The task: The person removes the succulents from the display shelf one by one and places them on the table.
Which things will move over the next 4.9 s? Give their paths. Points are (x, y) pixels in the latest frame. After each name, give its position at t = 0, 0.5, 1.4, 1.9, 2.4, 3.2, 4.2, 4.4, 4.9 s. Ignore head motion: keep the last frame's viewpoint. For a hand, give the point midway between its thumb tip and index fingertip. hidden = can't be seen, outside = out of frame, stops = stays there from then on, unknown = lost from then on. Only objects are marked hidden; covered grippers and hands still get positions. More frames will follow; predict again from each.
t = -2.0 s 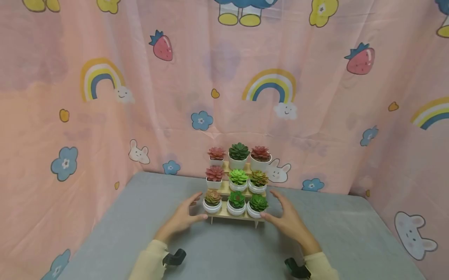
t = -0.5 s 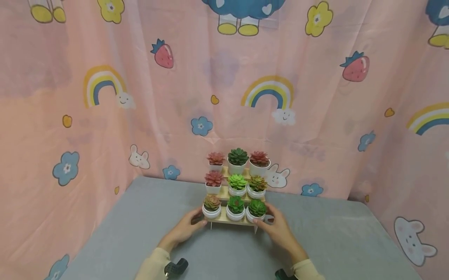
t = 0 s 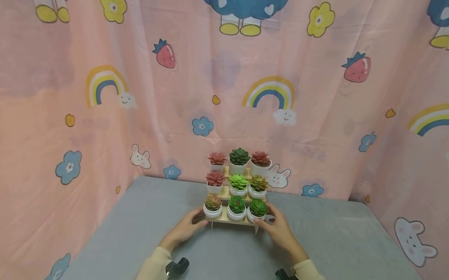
green succulent in round white pot: (257, 211) (257, 210) (276, 206) (282, 207) (283, 212) (283, 216) stops
right hand: (263, 209) (264, 209) (281, 203) (288, 205) (288, 210) (289, 214) (291, 204) (288, 202) (272, 207)

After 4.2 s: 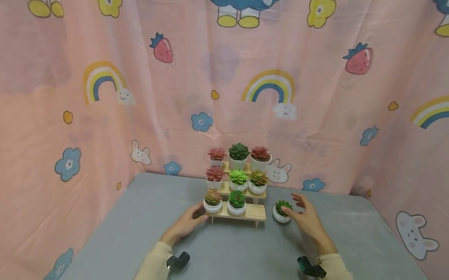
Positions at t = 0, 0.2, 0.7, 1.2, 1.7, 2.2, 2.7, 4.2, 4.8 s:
red-tipped green succulent in round white pot: (236, 203) (236, 203) (236, 203) (236, 203) (237, 203) (236, 203) (240, 205) (303, 201) (308, 205)
right hand: (292, 200) (289, 198) (273, 202) (252, 206) (245, 202) (242, 201) (246, 204) (311, 200) (314, 204)

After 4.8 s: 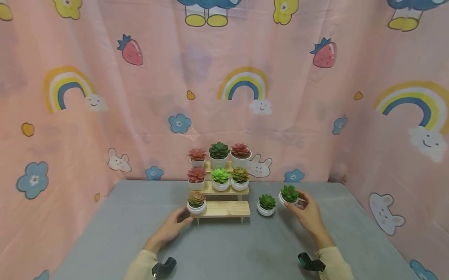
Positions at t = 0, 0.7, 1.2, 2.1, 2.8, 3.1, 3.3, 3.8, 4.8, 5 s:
red-tipped green succulent in round white pot: (289, 196) (290, 202) (291, 202) (290, 206) stops
right hand: (294, 194) (296, 200) (299, 203) (298, 205) (298, 205) (298, 204) (298, 204) (297, 203) (296, 190) (291, 186)

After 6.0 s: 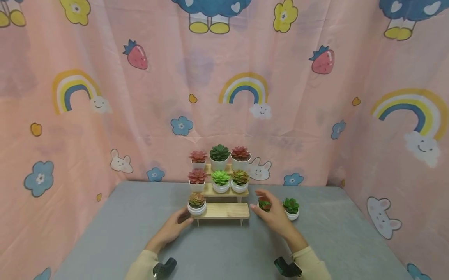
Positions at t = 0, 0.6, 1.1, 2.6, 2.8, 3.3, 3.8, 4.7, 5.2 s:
orange succulent in round white pot: (197, 204) (197, 204) (197, 204) (196, 203) (197, 203) (197, 203) (203, 206) (255, 206) (282, 200)
right hand: (258, 196) (240, 205) (225, 209) (205, 202) (204, 201) (204, 202) (209, 203) (261, 204) (287, 197)

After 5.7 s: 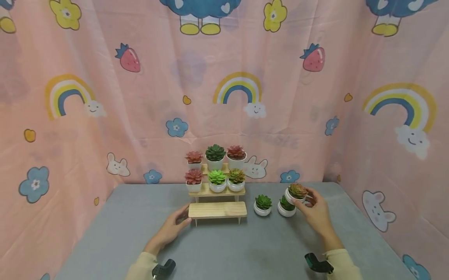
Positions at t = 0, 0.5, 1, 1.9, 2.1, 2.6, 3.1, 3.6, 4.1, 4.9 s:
orange succulent in round white pot: (296, 194) (311, 197) (309, 206) stops
right hand: (302, 191) (317, 195) (315, 204) (316, 202) (317, 199) (311, 192) (294, 193) (275, 191) (253, 185) (244, 177)

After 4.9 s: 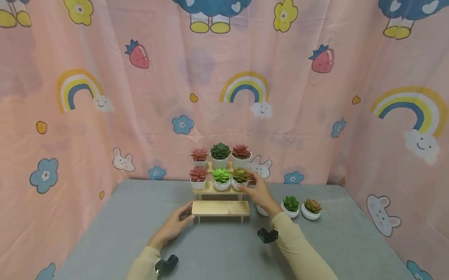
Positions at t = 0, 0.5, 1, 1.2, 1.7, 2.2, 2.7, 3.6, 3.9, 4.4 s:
olive-yellow succulent in round white pot: (241, 179) (241, 178) (242, 178) (243, 178) (247, 180) (256, 187) (265, 197) (273, 210) (274, 215) (274, 222)
right hand: (248, 177) (247, 177) (248, 177) (249, 176) (253, 178) (261, 185) (271, 194) (279, 207) (280, 211) (279, 218)

